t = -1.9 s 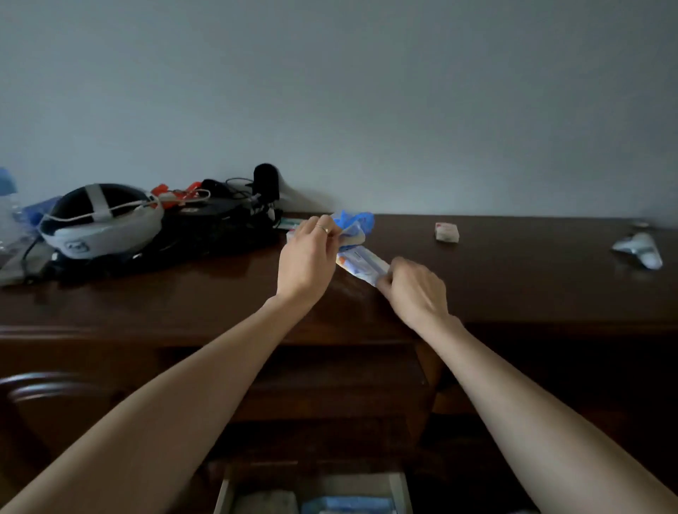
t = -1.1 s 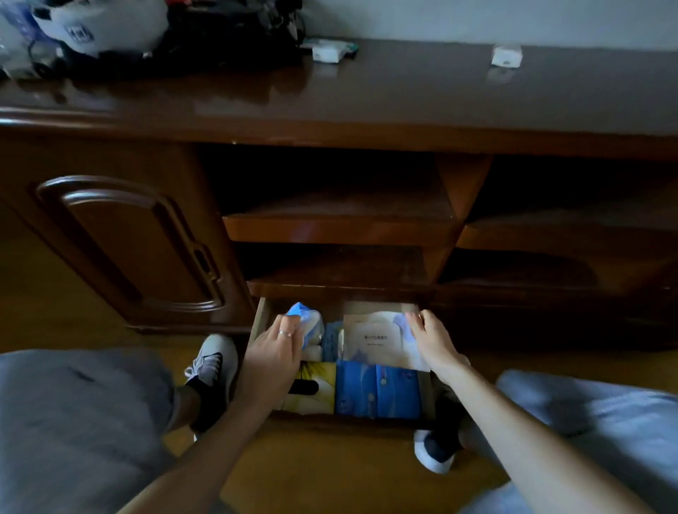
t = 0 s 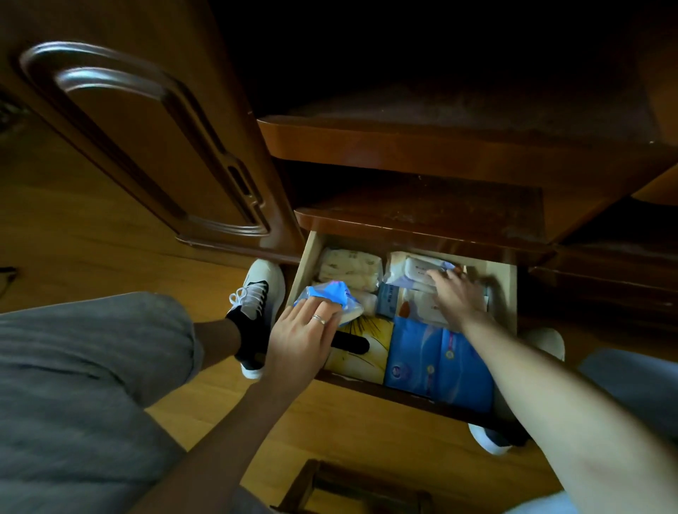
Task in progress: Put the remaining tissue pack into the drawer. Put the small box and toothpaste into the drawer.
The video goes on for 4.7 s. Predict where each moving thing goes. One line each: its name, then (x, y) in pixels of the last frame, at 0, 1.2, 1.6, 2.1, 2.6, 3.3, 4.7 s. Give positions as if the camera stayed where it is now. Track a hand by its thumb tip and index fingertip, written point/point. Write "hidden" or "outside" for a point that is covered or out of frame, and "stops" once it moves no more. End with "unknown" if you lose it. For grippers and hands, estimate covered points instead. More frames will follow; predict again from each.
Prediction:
blue soft tissue pack: (332, 300) (327, 283) (347, 295) (345, 313) (346, 262) stops
left hand: (337, 312)/(333, 309) (345, 309)/(352, 304) (325, 284)/(294, 261) (324, 301)/(315, 304) (307, 310)/(302, 285) (331, 267)/(332, 269) outside
right hand: (443, 294)/(432, 271) (398, 292)/(414, 273) (366, 289)/(367, 263) (366, 313)/(376, 292) (364, 263)/(374, 259) (363, 278)/(363, 255) outside

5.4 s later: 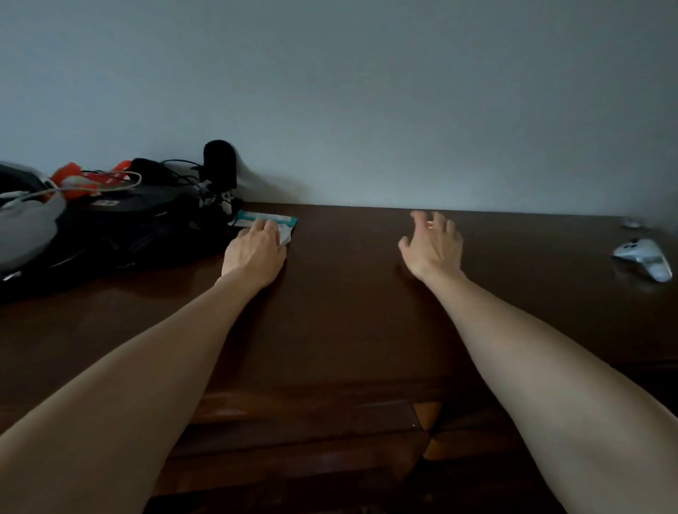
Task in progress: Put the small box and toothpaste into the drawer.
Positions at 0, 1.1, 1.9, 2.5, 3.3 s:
small pink pocket tissue pack: (432, 224) (309, 261) (250, 265) (205, 400) outside
small white pocket tissue pack: (282, 233) (243, 248) hidden hidden outside
flat teal and white packet: (267, 220) (267, 220) (250, 221) (314, 281) outside
left hand: (283, 244)/(274, 238) (328, 267)/(322, 226) (266, 270)/(253, 254) (268, 310)/(233, 282) outside
right hand: (404, 238)/(415, 219) (366, 212)/(363, 191) (261, 232)/(264, 225) (313, 290)/(337, 273) outside

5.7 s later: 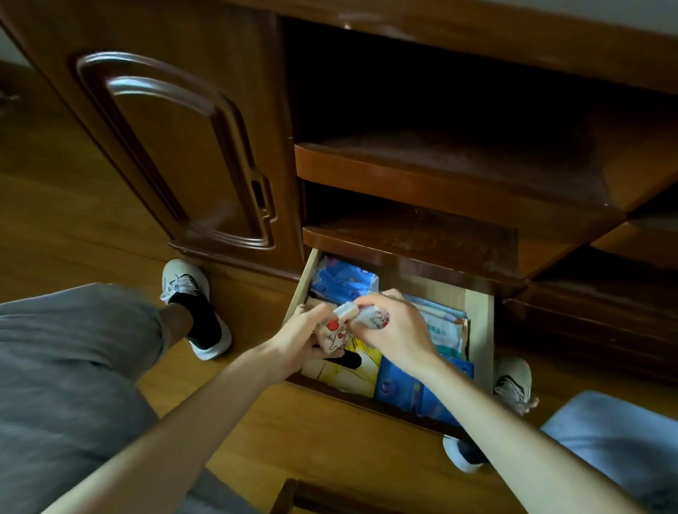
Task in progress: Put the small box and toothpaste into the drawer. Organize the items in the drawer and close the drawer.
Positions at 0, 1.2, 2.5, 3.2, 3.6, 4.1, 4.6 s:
blue soft tissue pack: (343, 281) (343, 281) (346, 279) (353, 280) stops
small pink pocket tissue pack: (334, 335) (307, 294) hidden (337, 291) stops
small white pocket tissue pack: (366, 315) (325, 302) (363, 299) stops
left hand: (335, 314)/(337, 317) (298, 316)/(308, 296) (332, 295)/(327, 289) (328, 278)/(326, 279) (328, 281)/(334, 269) (313, 295)/(317, 289) (311, 298)/(332, 275)
right hand: (347, 325)/(352, 302) (322, 304)/(344, 308) (355, 302)/(370, 281) (364, 303)/(360, 276) (362, 304)/(359, 274) (376, 314)/(357, 296) (390, 304)/(368, 298)

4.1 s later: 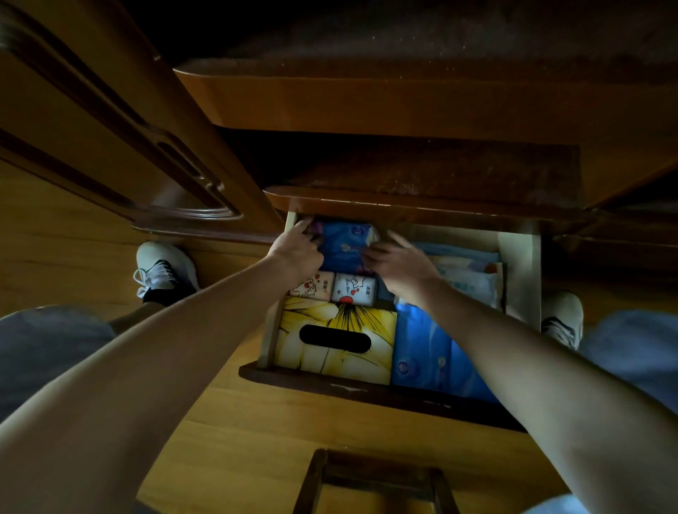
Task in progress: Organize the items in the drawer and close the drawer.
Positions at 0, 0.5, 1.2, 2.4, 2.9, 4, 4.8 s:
blue soft tissue pack: (344, 246) (340, 262) (344, 287) (344, 287) (344, 287) hidden hidden
wooden drawer: (400, 316) (400, 316) (400, 316) (405, 292) (406, 294) (407, 263) (412, 226)
left hand: (305, 266)/(310, 256) (298, 277)/(320, 243) (355, 402)/(352, 364) (343, 342)/(346, 318) (289, 306)/(269, 315) (288, 286)/(309, 284) (350, 251)/(322, 214)
right hand: (387, 273)/(361, 255) (400, 266)/(372, 261) (421, 283)/(431, 260) (454, 357)/(455, 333) (506, 348)/(565, 352) (528, 304)/(488, 299) (460, 253)/(508, 230)

